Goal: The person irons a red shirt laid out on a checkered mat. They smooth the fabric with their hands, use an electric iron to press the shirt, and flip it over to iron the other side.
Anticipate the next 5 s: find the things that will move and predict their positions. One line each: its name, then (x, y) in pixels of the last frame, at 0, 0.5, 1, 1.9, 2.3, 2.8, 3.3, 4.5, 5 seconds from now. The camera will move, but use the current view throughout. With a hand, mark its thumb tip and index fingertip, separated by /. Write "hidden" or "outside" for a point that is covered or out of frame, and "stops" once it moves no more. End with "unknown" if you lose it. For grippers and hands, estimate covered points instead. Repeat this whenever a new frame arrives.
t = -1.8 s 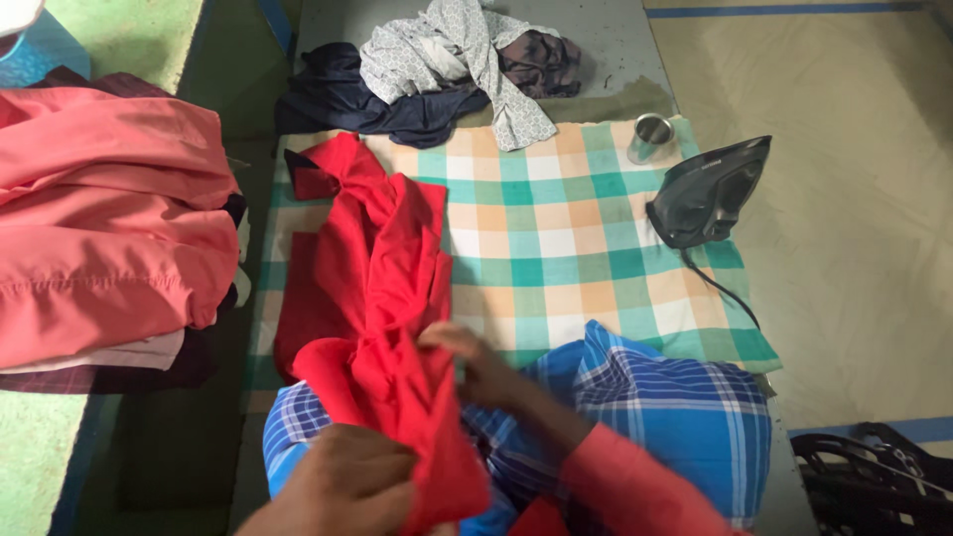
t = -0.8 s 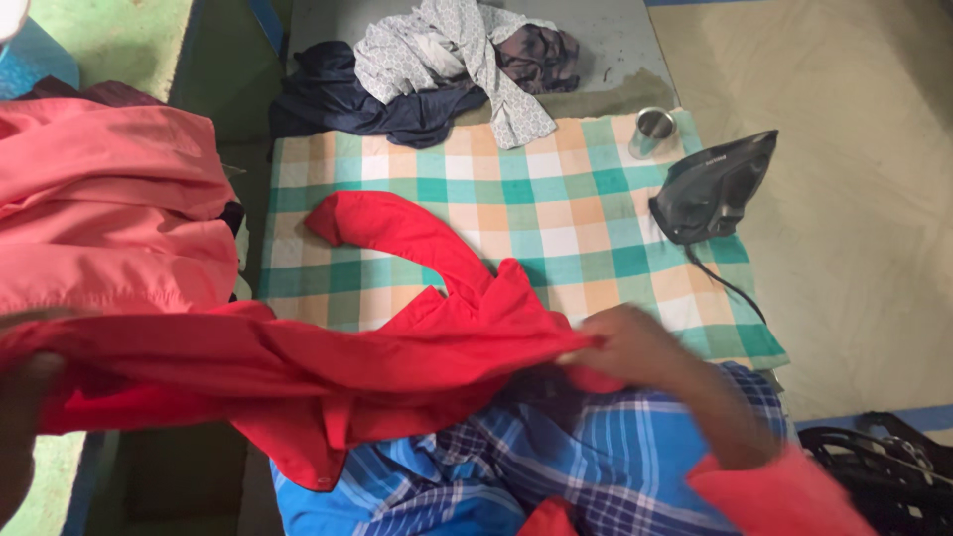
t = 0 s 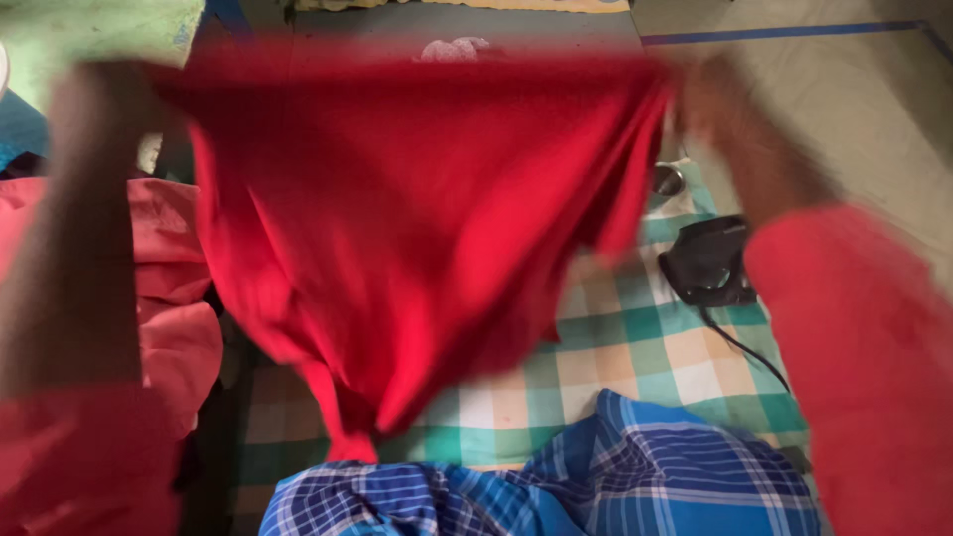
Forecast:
red shirt: (417, 216) (435, 57) (468, 231) (457, 239) (461, 246) (464, 256) (457, 261) (460, 253) (462, 240)
right hand: (679, 59)/(684, 76) (724, 20)/(709, 28) (667, 276)/(666, 265) (608, 332)/(624, 334) (614, 357)/(622, 361) (582, 341)/(585, 329) (562, 397)/(554, 393) (545, 384)/(545, 370) (514, 303)/(520, 280)

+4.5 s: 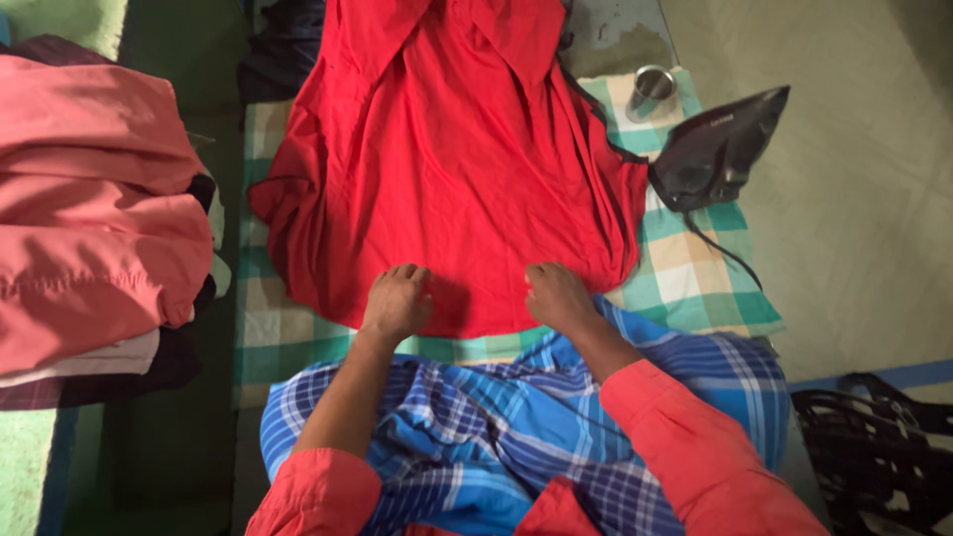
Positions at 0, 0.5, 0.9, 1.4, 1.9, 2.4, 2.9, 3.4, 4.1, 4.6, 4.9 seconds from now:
left hand: (429, 298)/(429, 277) (391, 198)/(385, 180) (367, 156)/(348, 136) (376, 129)/(356, 102) (387, 147)/(359, 110) (360, 209)/(355, 175) (331, 299)/(337, 267) (313, 313)/(326, 296) (330, 310)/(331, 310) (472, 339)/(477, 322) (473, 339)/(473, 330)
right hand: (530, 295)/(531, 283) (503, 221)/(511, 197) (522, 165)/(541, 142) (511, 124)/(518, 96) (538, 123)/(539, 95) (527, 184)/(531, 172) (606, 283)/(599, 266) (603, 294)/(595, 287) (610, 281)/(603, 271) (612, 295)/(614, 295) (631, 259)/(640, 255)

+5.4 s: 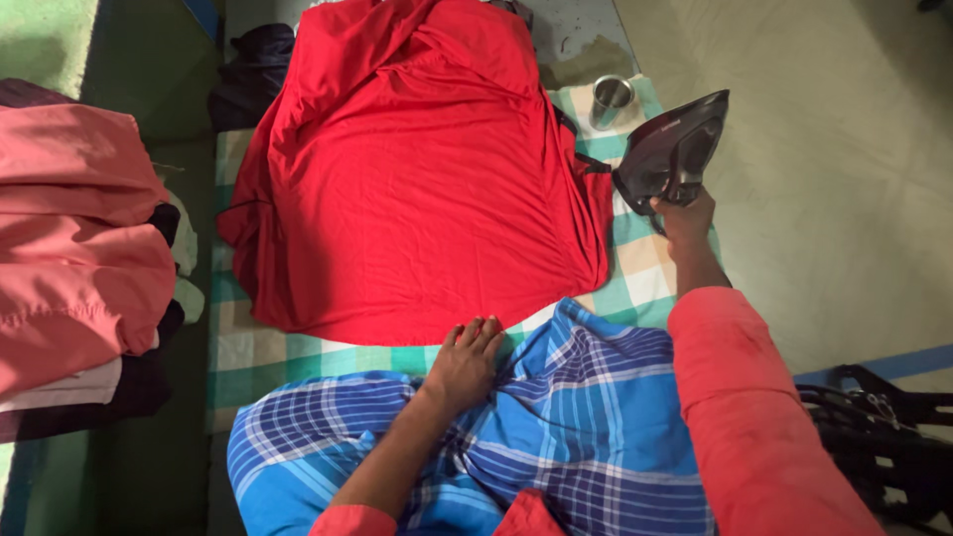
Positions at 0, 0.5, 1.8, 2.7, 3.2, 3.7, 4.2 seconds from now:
black electric iron: (670, 153) (598, 167) (510, 166) (525, 262) (548, 255) (556, 244) (523, 242)
left hand: (489, 364)/(497, 331) (487, 364)/(500, 336) (518, 362)/(527, 326) (500, 355)/(502, 333) (424, 347)/(430, 334) (468, 338)/(466, 330) (543, 315)/(542, 310)
right hand: (652, 203)/(669, 185) (604, 197)/(620, 174) (497, 129)/(512, 150) (527, 270)/(538, 244) (547, 262)/(559, 238) (546, 246)/(559, 225) (516, 246)/(531, 225)

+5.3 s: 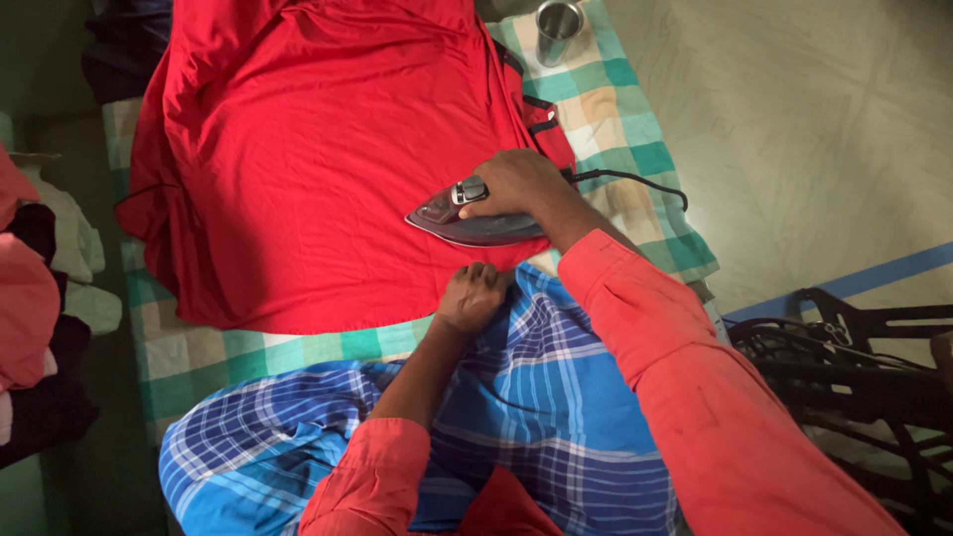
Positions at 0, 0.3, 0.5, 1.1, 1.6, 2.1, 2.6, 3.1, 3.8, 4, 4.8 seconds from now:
red shirt: (340, 152) (340, 152) (340, 152) (344, 148) (352, 136) (351, 129) (341, 126) (339, 131) (316, 124) stops
black electric iron: (476, 211) (478, 233) (481, 244) (474, 260) (445, 275) (371, 292) (300, 298) (275, 303) (450, 237) (438, 227) (414, 117)
left hand: (498, 287)/(499, 281) (499, 291)/(497, 288) (486, 306)/(480, 306) (255, 299)/(202, 316) (219, 302)/(206, 315) (214, 293)/(216, 294) (198, 297)/(204, 298) (183, 300)/(165, 296) (298, 310)/(279, 274) (316, 301)/(317, 273) (433, 299)/(428, 246)
right hand: (467, 220)/(478, 193) (473, 240)/(482, 214) (478, 253)/(485, 222) (476, 273)/(482, 231) (440, 288)/(447, 248) (348, 308)/(368, 271) (266, 311)/(300, 277) (249, 321)/(277, 285) (433, 241)/(452, 212) (415, 226)/(441, 202) (387, 109)/(414, 92)

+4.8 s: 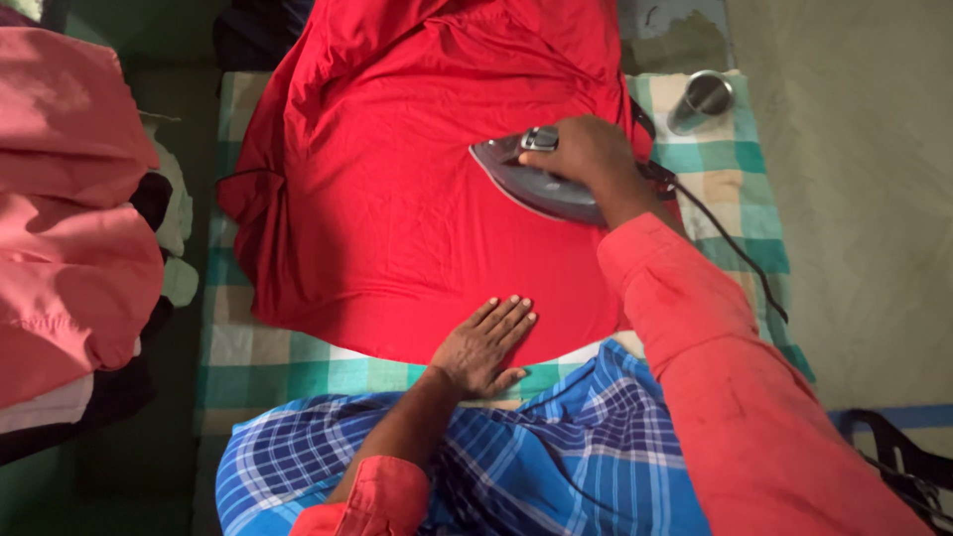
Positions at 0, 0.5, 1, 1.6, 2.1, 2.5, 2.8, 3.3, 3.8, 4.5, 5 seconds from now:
black electric iron: (548, 176) (547, 120) (571, 217) (565, 284) (510, 164) (500, 168) (482, 252) (458, 297) (453, 182) (465, 191) (430, 142)
left hand: (527, 372)/(530, 312) (522, 370)/(525, 311) (520, 374)/(523, 315) (458, 315)/(457, 265) (454, 318)/(464, 273) (450, 320)/(460, 274) (441, 320)/(407, 249) (321, 343)/(331, 317) (355, 305)/(344, 291) (397, 132)/(382, 90) (349, 290)/(340, 239)
right hand: (524, 164)/(553, 150) (528, 109)/(563, 91) (551, 204)/(575, 190) (548, 273)/(575, 253) (488, 123)/(526, 126) (481, 124)/(495, 140) (461, 207)/(479, 226) (434, 246)/(460, 281) (434, 127)/(450, 152) (447, 167)/(486, 185) (406, 115)/(445, 131)

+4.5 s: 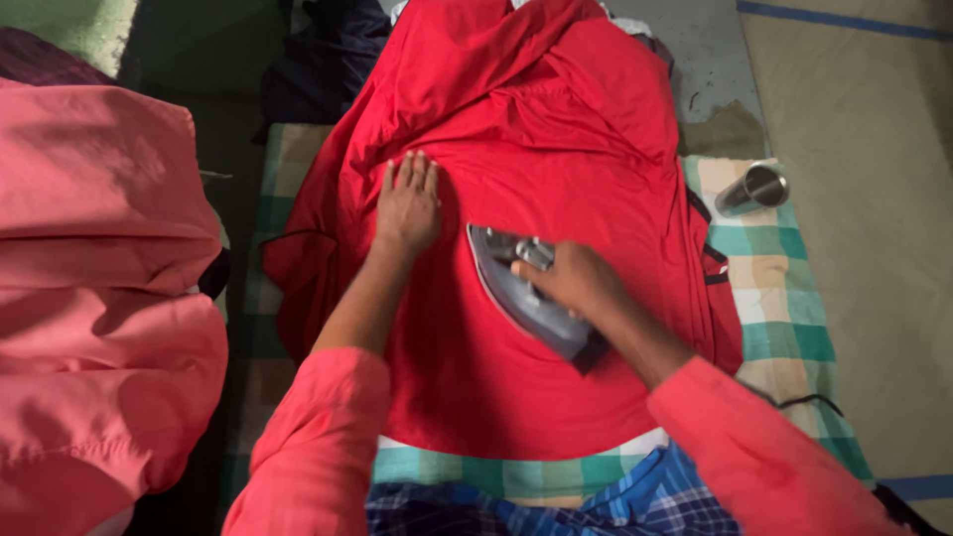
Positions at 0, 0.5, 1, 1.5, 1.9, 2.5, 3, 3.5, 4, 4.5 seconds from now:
red shirt: (506, 226) (506, 226) (506, 226) (515, 222) (520, 213) (529, 218) (520, 221) (513, 227) (525, 251) (525, 251)
black electric iron: (533, 293) (501, 243) (429, 425) (405, 352) (406, 235) (359, 375) (370, 465) (526, 445) (583, 442) (502, 273)
left hand: (443, 204)/(431, 160) (406, 403)/(397, 345) (339, 457)/(332, 412) (312, 390)/(293, 375) (314, 385)/(308, 370) (310, 374)/(294, 356) (294, 379)/(285, 369) (286, 389)/(273, 383) (374, 417)/(362, 367) (470, 396)/(437, 342)
right hand: (516, 267)/(554, 286) (478, 213)/(518, 232) (396, 401)/(442, 413) (369, 306)/(409, 336) (371, 180)/(393, 193) (310, 320)/(332, 325) (327, 434)/(363, 450) (503, 412)/(534, 437) (564, 420)/(600, 409) (487, 267)/(522, 239)

